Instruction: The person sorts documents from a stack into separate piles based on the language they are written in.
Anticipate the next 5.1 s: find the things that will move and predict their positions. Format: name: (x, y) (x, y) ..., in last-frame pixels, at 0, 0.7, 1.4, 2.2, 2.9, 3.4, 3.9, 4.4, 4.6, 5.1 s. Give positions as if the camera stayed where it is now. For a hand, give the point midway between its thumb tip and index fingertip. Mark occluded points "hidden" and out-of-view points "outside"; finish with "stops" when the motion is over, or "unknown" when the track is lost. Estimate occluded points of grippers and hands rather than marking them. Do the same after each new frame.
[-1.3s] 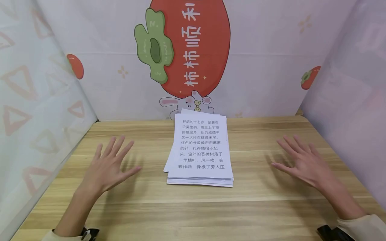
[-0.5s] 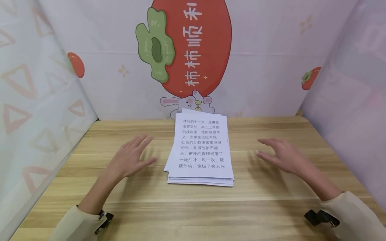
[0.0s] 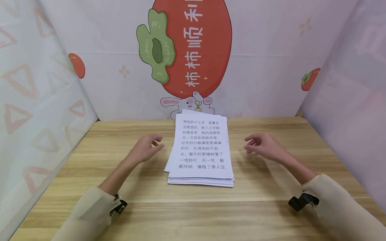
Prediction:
left hand: (162, 142) (168, 139) (172, 139) (172, 141) (174, 142) (172, 142) (171, 140) (171, 139) (171, 139) (179, 145)
right hand: (246, 145) (235, 141) (230, 141) stops

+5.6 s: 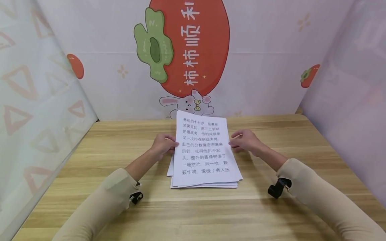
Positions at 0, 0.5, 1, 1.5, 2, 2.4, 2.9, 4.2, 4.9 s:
white sheet with Chinese text: (203, 147) (201, 145) (201, 140) (194, 141) (182, 137) (172, 135) (161, 135) (141, 144) (140, 149)
left hand: (177, 143) (174, 142) (173, 139) (167, 137) (156, 131) (146, 128) (136, 128) (116, 135) (113, 139)
right hand: (231, 141) (229, 142) (227, 144) (221, 139) (209, 134) (200, 131) (189, 131) (169, 138) (166, 142)

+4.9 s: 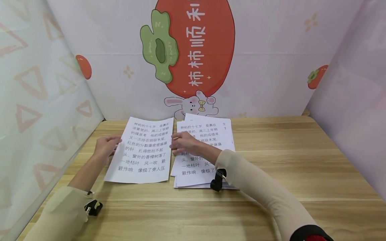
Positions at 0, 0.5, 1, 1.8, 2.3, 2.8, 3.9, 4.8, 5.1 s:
left hand: (118, 139) (119, 142) (121, 143) (148, 136) (164, 138) (170, 141) stops
right hand: (170, 142) (171, 142) (170, 143) (191, 140) (211, 139) (225, 138) (233, 141) stops

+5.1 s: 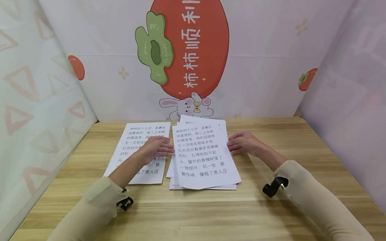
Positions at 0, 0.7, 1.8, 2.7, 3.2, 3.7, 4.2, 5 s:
white sheet with Chinese text: (201, 153) (205, 154) (214, 150) (230, 145) (239, 142) (247, 141) (255, 143) (264, 148)
left hand: (169, 141) (174, 145) (186, 141) (201, 138) (210, 136) (219, 135) (226, 138) (240, 145)
right hand: (229, 142) (227, 145) (236, 141) (254, 137) (264, 135) (271, 134) (279, 135) (288, 140)

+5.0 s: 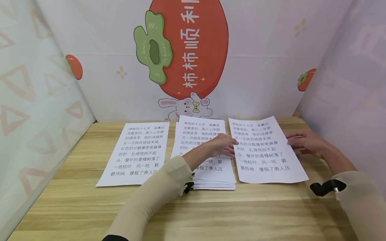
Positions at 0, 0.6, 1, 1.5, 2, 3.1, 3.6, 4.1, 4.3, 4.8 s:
white sheet with Chinese text: (263, 149) (261, 150) (261, 150) (260, 150) (261, 151) (250, 137) (225, 142) (208, 140) (194, 138) (157, 139)
left hand: (239, 145) (237, 144) (234, 144) (231, 142) (230, 141) (223, 137) (200, 135) (180, 133) (167, 132) (130, 134)

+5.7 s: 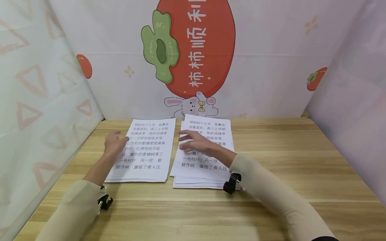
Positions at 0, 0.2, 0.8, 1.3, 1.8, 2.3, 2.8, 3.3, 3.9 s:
white sheet with Chinese text: (206, 146) (206, 146) (206, 146) (206, 146) (204, 149) (189, 142) (157, 141) (145, 145) (146, 148)
left hand: (123, 135) (140, 132) (176, 137) (176, 136) (179, 138) (167, 133) (134, 132) (119, 136) (131, 133)
right hand: (179, 141) (198, 138) (236, 140) (235, 139) (231, 140) (214, 132) (183, 133) (170, 139) (184, 138)

